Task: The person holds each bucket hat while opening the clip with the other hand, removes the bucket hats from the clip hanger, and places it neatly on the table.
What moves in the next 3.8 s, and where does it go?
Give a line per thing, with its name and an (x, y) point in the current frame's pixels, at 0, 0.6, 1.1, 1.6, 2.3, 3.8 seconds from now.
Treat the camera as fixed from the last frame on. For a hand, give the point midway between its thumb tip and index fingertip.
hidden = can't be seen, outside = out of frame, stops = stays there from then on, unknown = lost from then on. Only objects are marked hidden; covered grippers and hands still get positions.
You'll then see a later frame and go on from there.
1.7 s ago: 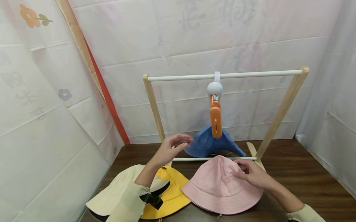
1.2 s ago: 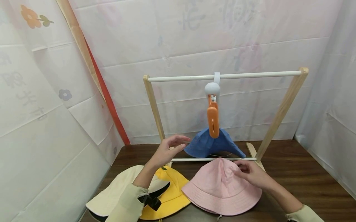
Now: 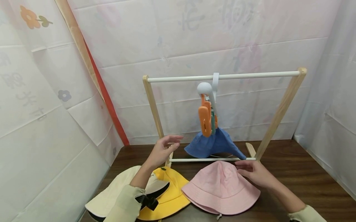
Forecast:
left hand: (176, 141) (177, 143) (181, 142) (183, 142) (186, 138) unknown
right hand: (233, 169) (234, 168) (233, 165) (236, 159) (234, 149) unknown

